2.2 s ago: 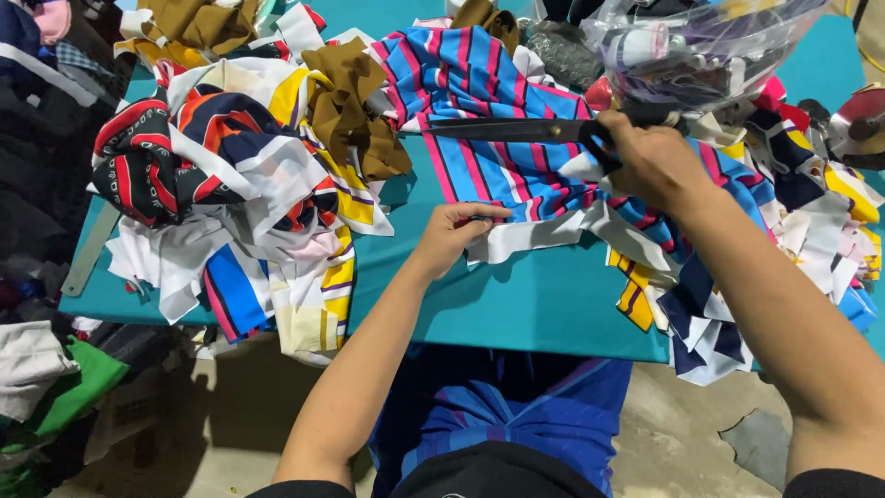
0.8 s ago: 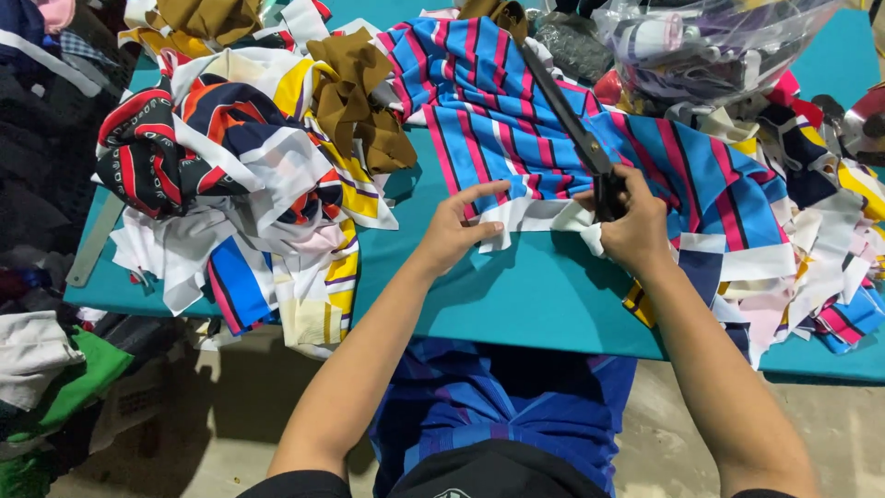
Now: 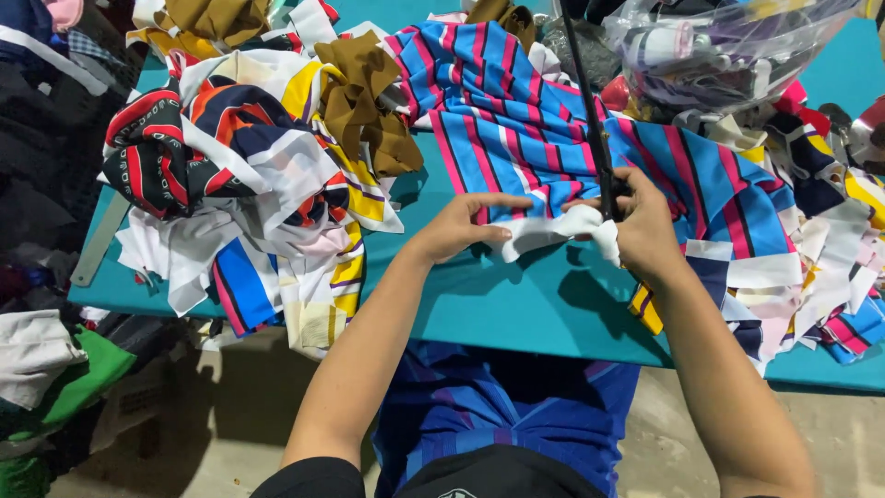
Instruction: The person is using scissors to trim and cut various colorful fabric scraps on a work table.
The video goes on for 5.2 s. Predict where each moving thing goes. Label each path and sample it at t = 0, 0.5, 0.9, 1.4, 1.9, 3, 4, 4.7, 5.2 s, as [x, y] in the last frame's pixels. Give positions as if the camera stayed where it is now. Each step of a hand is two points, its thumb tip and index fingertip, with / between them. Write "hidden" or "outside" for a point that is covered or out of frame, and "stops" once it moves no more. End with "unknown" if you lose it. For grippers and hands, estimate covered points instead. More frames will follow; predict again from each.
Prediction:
large black scissors: [597, 138] [600, 141] [596, 145] [602, 143] [610, 145] [612, 144] [598, 148] [598, 147] [619, 160]
left hand: [514, 238]/[529, 202] [510, 243]/[511, 164] [508, 211]/[520, 172] [496, 245]/[525, 221] [519, 271]/[522, 231] [512, 172]/[486, 127] [479, 216]/[466, 219] [507, 231]/[522, 205] [497, 186]/[501, 149]
right hand: [571, 218]/[598, 169] [578, 205]/[616, 180] [580, 203]/[618, 179] [585, 202]/[622, 177] [584, 199]/[626, 177] [586, 197]/[625, 175] [577, 207]/[608, 174] [579, 213]/[612, 179] [604, 237]/[597, 197]

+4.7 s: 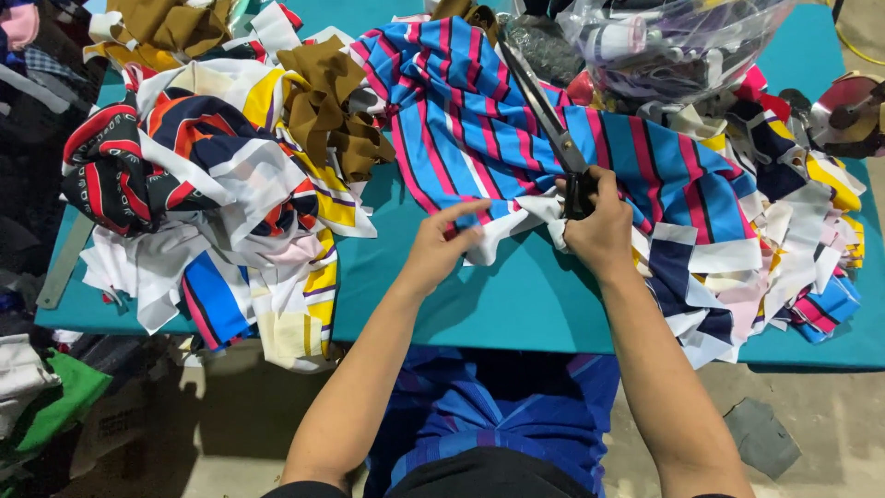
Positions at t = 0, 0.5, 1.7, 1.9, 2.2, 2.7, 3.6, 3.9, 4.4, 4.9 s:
large black scissors: [563, 142] [581, 154] [499, 269] [500, 265] [491, 252] [487, 252] stops
left hand: [478, 231]/[491, 204] [465, 187]/[466, 149] [454, 174]/[439, 121] [458, 179]/[444, 122] [464, 192]/[444, 121] [477, 200]/[457, 120] [465, 196]/[454, 124] [456, 168]/[451, 121] [465, 197]/[451, 122] [461, 186]/[452, 124]
right hand: [549, 209]/[579, 173] [571, 232]/[564, 193] [534, 323]/[499, 297] [533, 322]/[498, 294] [523, 310]/[494, 285] [501, 315]/[479, 287] [498, 327]/[476, 289] stops

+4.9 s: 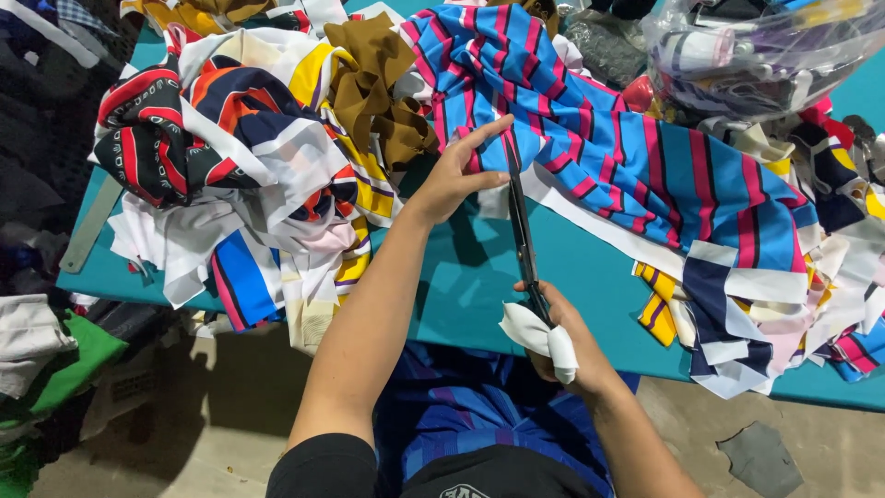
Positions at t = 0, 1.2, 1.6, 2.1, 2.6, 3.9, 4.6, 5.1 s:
left hand: [510, 184]/[506, 118] [511, 199]/[507, 121] [508, 167]/[507, 120] [512, 197]/[507, 121] [511, 179]/[508, 120] [508, 191]/[499, 111] [503, 184]/[500, 114] [511, 201]/[502, 117]
right hand: [534, 336]/[510, 290] [527, 330]/[511, 291] [535, 329]/[510, 294] [533, 322]/[511, 288] [526, 329]/[512, 290] [528, 320]/[512, 285] stops

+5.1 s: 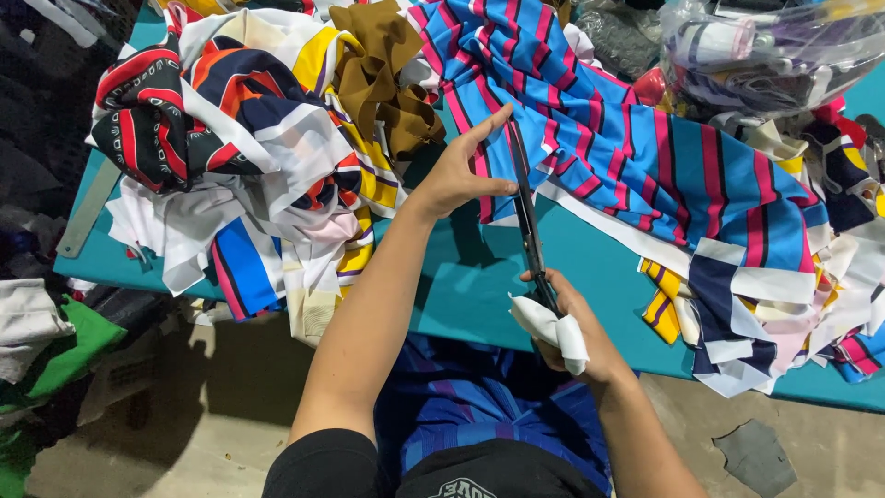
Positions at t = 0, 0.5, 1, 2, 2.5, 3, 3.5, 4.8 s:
large black scissors: [531, 243] [529, 246] [530, 241] [531, 244] [530, 242] [571, 277] [630, 263] [598, 97]
left hand: [518, 195]/[511, 109] [508, 162]/[511, 107] [513, 185]/[509, 102] [514, 181]/[511, 108] [513, 186]/[508, 101] [479, 121]/[494, 106] [489, 141]/[503, 116] [500, 156]/[523, 131]
right hand: [538, 321]/[516, 281] [535, 322]/[518, 286] [539, 323]/[513, 280] [534, 318]/[513, 282] [528, 319]/[512, 281] [559, 348]/[584, 298] [624, 339]/[648, 283] [619, 167]/[630, 112]

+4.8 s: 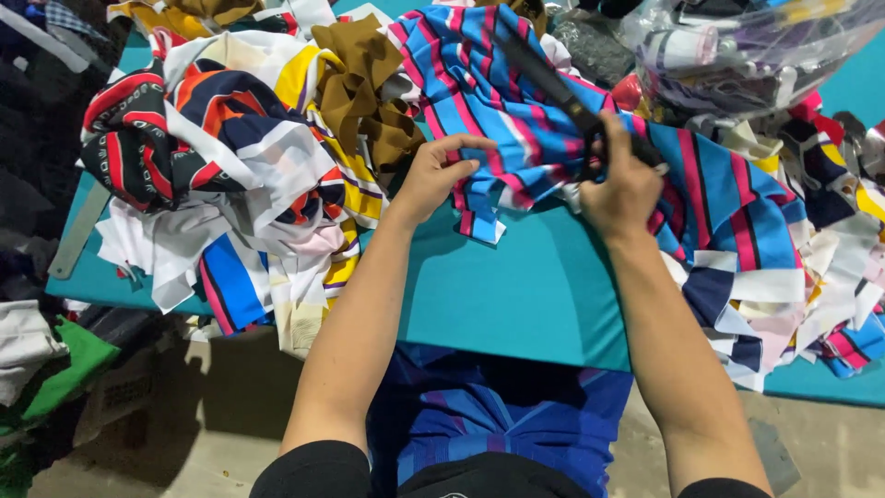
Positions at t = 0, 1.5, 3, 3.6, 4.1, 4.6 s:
left hand: [476, 167]/[496, 142] [503, 269]/[523, 242] [484, 167]/[458, 167] [485, 140]/[468, 148] [490, 143]/[471, 86] [511, 165]/[521, 132]
right hand: [595, 171]/[600, 118] [558, 173]/[593, 118] [551, 162]/[592, 110] [539, 165]/[583, 115] [546, 164]/[592, 114] [539, 170]/[583, 112]

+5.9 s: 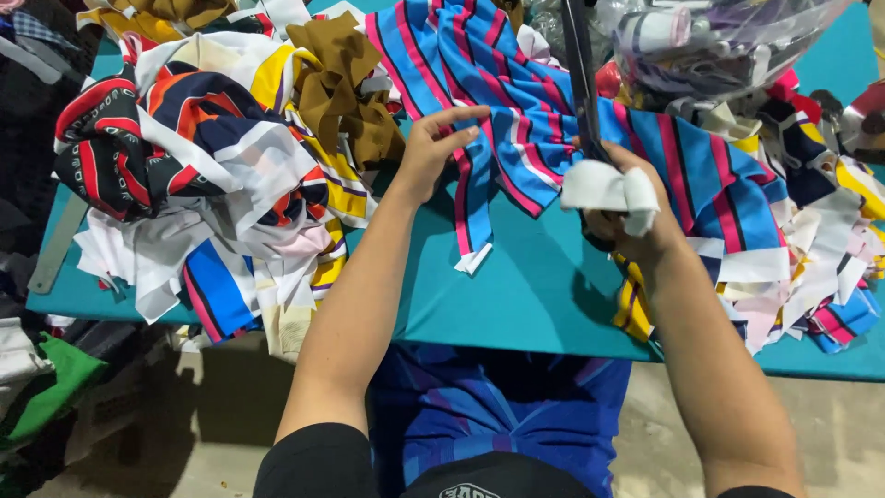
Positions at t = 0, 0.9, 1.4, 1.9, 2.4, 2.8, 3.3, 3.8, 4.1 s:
large black scissors: [588, 118] [525, 226] [512, 209] [511, 208] [511, 211] [514, 224] [513, 223] [508, 211] [508, 213]
blue and pink striped fabric: [553, 141] [570, 137] stops
left hand: [482, 133]/[489, 103] [484, 159]/[483, 97] [489, 164]/[475, 91] [491, 165]/[477, 92] [491, 169]/[478, 94] [481, 127]/[484, 97] [484, 150]/[483, 96] [486, 162]/[475, 90] [489, 167]/[476, 90]
right hand: [580, 211]/[594, 151] [560, 313]/[529, 254] [524, 278]/[504, 244] [516, 272]/[502, 244] [513, 272]/[501, 246] [517, 284]/[506, 255] [520, 289]/[505, 264] [513, 282]/[496, 252] [510, 283]/[498, 254]

